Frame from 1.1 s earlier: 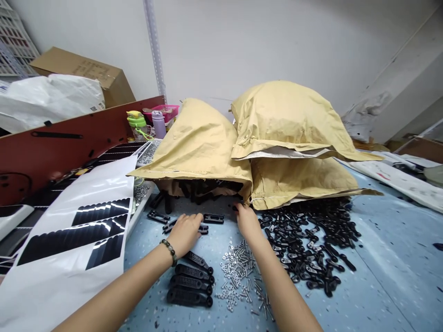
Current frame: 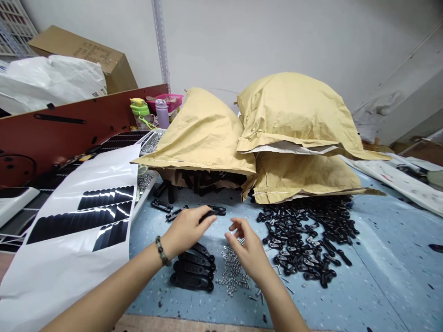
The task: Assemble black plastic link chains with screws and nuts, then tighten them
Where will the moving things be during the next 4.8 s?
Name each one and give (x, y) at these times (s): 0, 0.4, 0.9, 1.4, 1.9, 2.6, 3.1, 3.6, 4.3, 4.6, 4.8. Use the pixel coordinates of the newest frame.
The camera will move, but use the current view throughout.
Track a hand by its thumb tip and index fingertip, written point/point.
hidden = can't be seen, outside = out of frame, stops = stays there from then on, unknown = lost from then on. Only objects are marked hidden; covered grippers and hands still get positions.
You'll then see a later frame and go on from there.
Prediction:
black plastic link assembly: (207, 216) (203, 219) (212, 244) (205, 247) (196, 245) stops
left hand: (215, 218)/(211, 222) (209, 220)/(211, 219) (212, 240)/(221, 241) (204, 242)/(212, 238) (240, 240)/(244, 245) (200, 250)/(203, 255) (199, 250)/(202, 250) (237, 230)/(236, 227) (200, 261)/(203, 268) stops
right hand: (225, 235)/(227, 225) (226, 234)/(222, 239) (226, 249)/(221, 249) (241, 243)/(236, 233) (252, 247)/(248, 250) (211, 242)/(206, 246) (220, 243)/(214, 240) (247, 236)/(242, 239) (244, 244)/(238, 241) (236, 240)/(231, 244) (238, 247)/(232, 247)

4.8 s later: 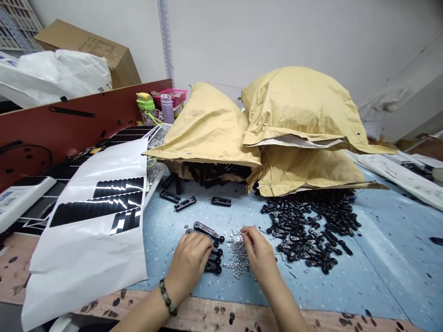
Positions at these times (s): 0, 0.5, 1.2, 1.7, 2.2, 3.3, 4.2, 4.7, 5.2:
green electric screwdriver: hidden hidden hidden hidden (353, 279) (261, 215) (250, 217) (246, 220) (256, 236)
left hand: (208, 246)/(211, 253) (235, 218)/(233, 212) (203, 262)/(208, 264) (200, 262)/(204, 242) (206, 271)/(199, 221) (208, 272)/(208, 225) (209, 267)/(209, 226) stops
right hand: (244, 234)/(238, 234) (237, 254)/(233, 255) unknown

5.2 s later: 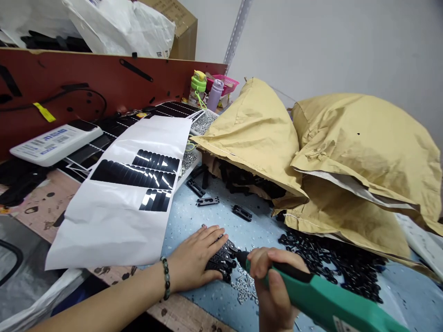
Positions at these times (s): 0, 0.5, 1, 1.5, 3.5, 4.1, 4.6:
green electric screwdriver: (325, 302) (323, 291) (352, 331) outside hidden hidden hidden
white backing sheet with black stickers: (128, 186) (128, 186) (128, 186) (128, 186) (111, 190) (121, 182) (123, 200)
black adhesive strips: (155, 200) (155, 200) (155, 200) (155, 200) (155, 200) (158, 208) (156, 221)
left hand: (221, 277)/(229, 237) (220, 275)/(230, 237) (221, 275)/(229, 237) (221, 276)/(230, 238) (70, 257)/(114, 235) (124, 214)/(127, 201) (95, 274)/(114, 241)
right hand: (271, 265)/(269, 255) (267, 262)/(265, 255) (284, 293)/(279, 280) (275, 282)/(272, 271) (121, 229)/(160, 200) (124, 210)/(125, 212) (142, 209)/(145, 213)

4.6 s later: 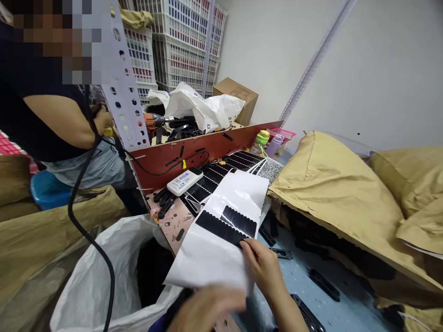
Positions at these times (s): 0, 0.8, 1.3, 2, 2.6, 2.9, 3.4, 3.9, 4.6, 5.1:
white backing sheet with black stickers: (221, 231) (233, 228) stops
black adhesive strips: (243, 258) (244, 286) (237, 283) (249, 307) outside outside outside outside outside outside
left hand: (228, 292)/(232, 266) (261, 270)/(275, 289) (270, 281)/(291, 289) (292, 321)/(303, 331) outside outside outside outside/(307, 325) outside/(288, 326) outside/(296, 327)
right hand: (242, 244)/(239, 247) (262, 306)/(259, 293) outside/(317, 316) outside outside outside outside outside (312, 330)/outside (305, 328)/outside

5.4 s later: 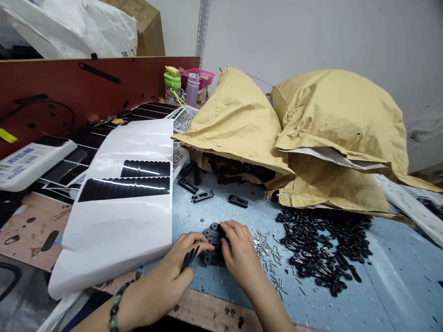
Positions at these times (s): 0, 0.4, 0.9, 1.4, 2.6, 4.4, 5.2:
black adhesive strips: (190, 257) (182, 250) (198, 279) hidden (196, 270) hidden hidden
left hand: (185, 266)/(214, 247) (185, 254)/(206, 230) (190, 271)/(215, 244) (197, 264)/(220, 245) (197, 254)/(214, 233) (214, 245)/(224, 226) (216, 241)/(227, 225)
right hand: (227, 240)/(219, 224) (218, 250)/(214, 246) (225, 236)/(222, 241) (220, 246)/(220, 231) (224, 229)/(226, 240) (237, 221)/(237, 231) (237, 225)/(241, 232)

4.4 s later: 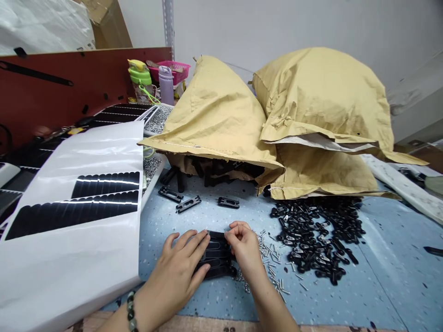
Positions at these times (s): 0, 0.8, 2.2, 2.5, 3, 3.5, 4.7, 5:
white backing sheet with black stickers: (73, 221) (73, 221) (73, 221) (73, 221) (73, 221) (73, 221) (90, 232) (80, 243)
black plastic link assembly: (217, 272) (217, 272) (208, 286) (195, 304) outside outside hidden hidden
black plastic link assembly: (219, 264) (219, 264) (205, 263) (205, 275) (203, 304) outside hidden hidden
black plastic link assembly: (218, 255) (218, 255) (207, 270) (205, 284) (202, 320) outside hidden hidden
black plastic link assembly: (218, 247) (218, 247) (211, 303) (208, 326) outside hidden hidden hidden
black plastic link assembly: (217, 237) (217, 237) (206, 245) (202, 262) (203, 260) (198, 318) hidden hidden
left hand: (204, 261)/(213, 237) (205, 256)/(217, 235) (206, 298)/(205, 253) (190, 305)/(196, 260) (191, 309)/(201, 266) outside outside outside/(25, 252)

